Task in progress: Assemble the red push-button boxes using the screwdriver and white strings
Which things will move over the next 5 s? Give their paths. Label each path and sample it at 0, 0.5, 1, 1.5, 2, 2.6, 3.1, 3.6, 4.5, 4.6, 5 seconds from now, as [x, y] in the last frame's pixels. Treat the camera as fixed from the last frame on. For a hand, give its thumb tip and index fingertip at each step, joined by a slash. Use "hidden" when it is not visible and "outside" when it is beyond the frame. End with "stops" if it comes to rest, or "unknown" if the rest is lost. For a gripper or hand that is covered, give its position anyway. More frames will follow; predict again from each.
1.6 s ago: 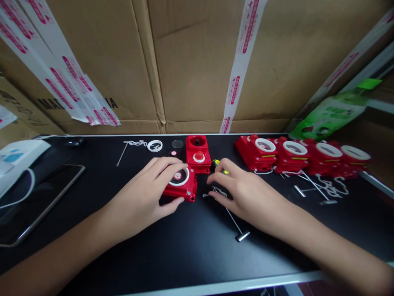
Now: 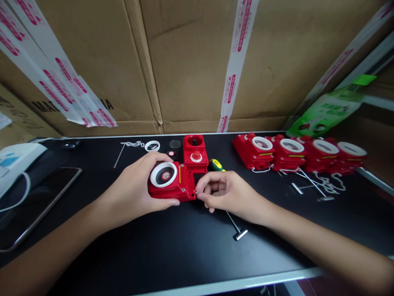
red push-button box with white ring: [169, 182] [169, 180] [169, 179] [169, 181] [169, 187] [163, 187] [161, 184] [149, 178] [141, 180] stops
white string with screw: [199, 194] [199, 194] [199, 193] [200, 195] [197, 204] [189, 202] [203, 194] [196, 192] [200, 194] stops
left hand: [177, 199]/[170, 164] [177, 197]/[170, 162] [178, 196]/[170, 162] [176, 197]/[171, 162] [174, 203]/[175, 172] [170, 203]/[171, 174] [166, 198]/[169, 168] [156, 194]/[159, 162] [200, 194]/[197, 194] [200, 196]/[196, 196] [193, 195]/[191, 198]
right hand: [194, 203]/[199, 195] [198, 202]/[199, 196] [195, 186]/[201, 196] [196, 189]/[200, 196] [191, 197]/[197, 202] [188, 198]/[195, 197] [219, 181]/[219, 187] [228, 212]/[237, 214] [216, 190]/[213, 192] [214, 190]/[212, 193] [210, 192]/[208, 194]

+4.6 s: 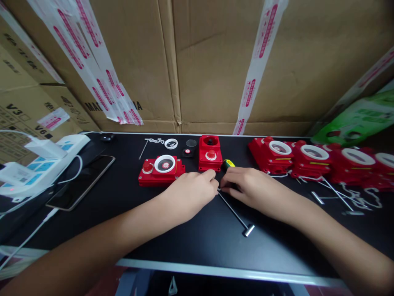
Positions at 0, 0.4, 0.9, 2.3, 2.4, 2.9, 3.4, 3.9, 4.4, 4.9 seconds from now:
white string with screw: [213, 190] [215, 191] hidden [210, 180] [210, 180] [212, 178] [213, 177] [214, 176] [212, 177] hidden
left hand: [212, 191]/[208, 191] [206, 190]/[203, 192] [206, 186]/[205, 187] [199, 179]/[201, 183] [199, 179]/[202, 183] [205, 181]/[205, 183] [205, 180]/[204, 182] [203, 181]/[207, 183] [206, 182]/[208, 186] [209, 187]/[209, 188]
right hand: [226, 188]/[223, 190] [222, 189]/[220, 191] [214, 187]/[213, 188] [215, 179]/[212, 183] [215, 179]/[213, 183] [214, 178]/[214, 185] [220, 182]/[222, 184] [217, 182]/[214, 183] [217, 184]/[214, 184] [220, 186]/[218, 188]

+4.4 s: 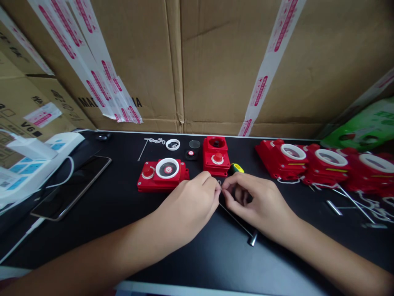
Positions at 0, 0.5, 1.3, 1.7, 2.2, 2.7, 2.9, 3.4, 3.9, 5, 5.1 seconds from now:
white string with screw: [220, 183] hidden hidden hidden hidden [226, 187] [226, 185] [221, 188] [221, 191] [218, 195] [218, 195]
small metal T-shaped hammer: [237, 222] [237, 222] [237, 222] [237, 222] [237, 222] [237, 222] [237, 222] [237, 222] [232, 213] [267, 169] [274, 158]
left hand: [214, 189]/[216, 194] [218, 195]/[217, 196] [214, 197]/[218, 199] [213, 197]/[220, 198] [216, 198]/[220, 201] [205, 195]/[212, 201] [202, 192]/[209, 198] [199, 191]/[204, 198] [195, 198]/[199, 206] [180, 206]/[194, 208] [180, 206]/[194, 208]
right hand: [227, 192]/[223, 192] [230, 195]/[228, 197] [223, 203]/[224, 203] [221, 207]/[224, 205] [223, 204]/[225, 202] [234, 190]/[235, 193] [239, 184]/[240, 187] [237, 183]/[239, 187] [233, 214]/[235, 215] [268, 162]/[276, 168] [273, 155]/[280, 160]

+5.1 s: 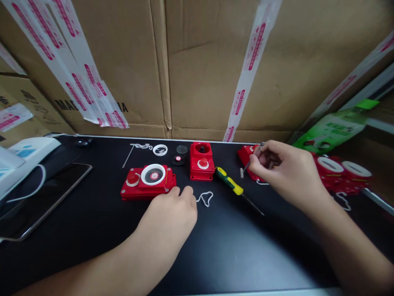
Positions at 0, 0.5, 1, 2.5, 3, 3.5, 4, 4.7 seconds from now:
red push-button box with white ring: [148, 183] [148, 183] [148, 183] [153, 182] [147, 182] [147, 182] [147, 182] [176, 188]
white string with screw: [204, 199] [207, 198] [213, 218] [213, 218] [213, 218] [214, 221] [213, 220] [212, 217]
small metal T-shaped hammer: [250, 162] [242, 165] [233, 159] stops
left hand: [167, 212]/[181, 213] [175, 209]/[187, 207] [162, 154]/[168, 151] [166, 198]/[170, 162] [205, 211]/[211, 204] [205, 210]/[207, 211] [193, 195]/[195, 189] [177, 206]/[185, 169]
right hand: [250, 160]/[256, 164] [245, 157]/[256, 165] [233, 174]/[234, 182] [231, 186]/[229, 188] [229, 185]/[231, 179] [219, 191]/[218, 189] [204, 201]/[205, 202] [198, 204]/[203, 201]

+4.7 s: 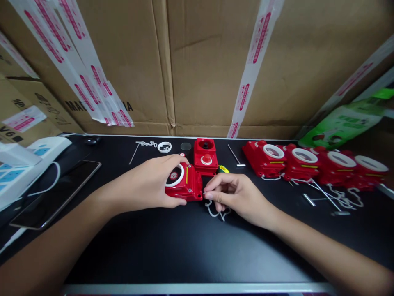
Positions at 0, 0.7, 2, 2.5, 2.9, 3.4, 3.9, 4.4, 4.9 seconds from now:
red push-button box with white ring: [180, 182] [182, 182] [191, 183] [176, 182] [175, 185] stops
green and yellow screwdriver: [225, 170] [225, 170] [225, 170] [237, 181] [259, 179] [223, 177] [218, 179] stops
left hand: [182, 200]/[189, 165] [185, 201]/[190, 165] [192, 200]/[196, 167] [182, 201]/[184, 171] [180, 201]/[182, 178] [176, 202]/[181, 174] stops
right hand: [202, 198]/[206, 195] [203, 190]/[209, 194] [212, 199]/[217, 189] [228, 180]/[230, 172] [239, 174]/[236, 163] [226, 164]/[229, 169] [221, 168]/[223, 171] stops

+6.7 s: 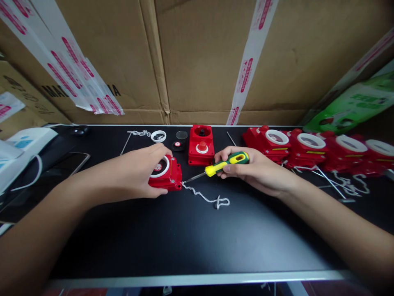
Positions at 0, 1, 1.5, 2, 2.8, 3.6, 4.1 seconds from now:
red push-button box with white ring: [163, 173] [161, 173] [145, 171] stops
white string with screw: [207, 200] [205, 197] [201, 194] [201, 194] [203, 201] [202, 203] [202, 204]
green and yellow screwdriver: [212, 170] [222, 164] [228, 162] [231, 157] [237, 204] [235, 222] [235, 219]
left hand: [167, 190]/[171, 162] [170, 193]/[176, 156] [188, 178]/[188, 177] [186, 177]/[188, 180] [199, 195]/[196, 201] [207, 204]/[192, 210] [209, 208]/[201, 209]
right hand: [222, 170]/[223, 163] [237, 170]/[248, 157] [245, 169]/[259, 155] [251, 163]/[251, 140] [214, 203]/[210, 198] [214, 213]/[203, 214] [215, 212]/[209, 212]

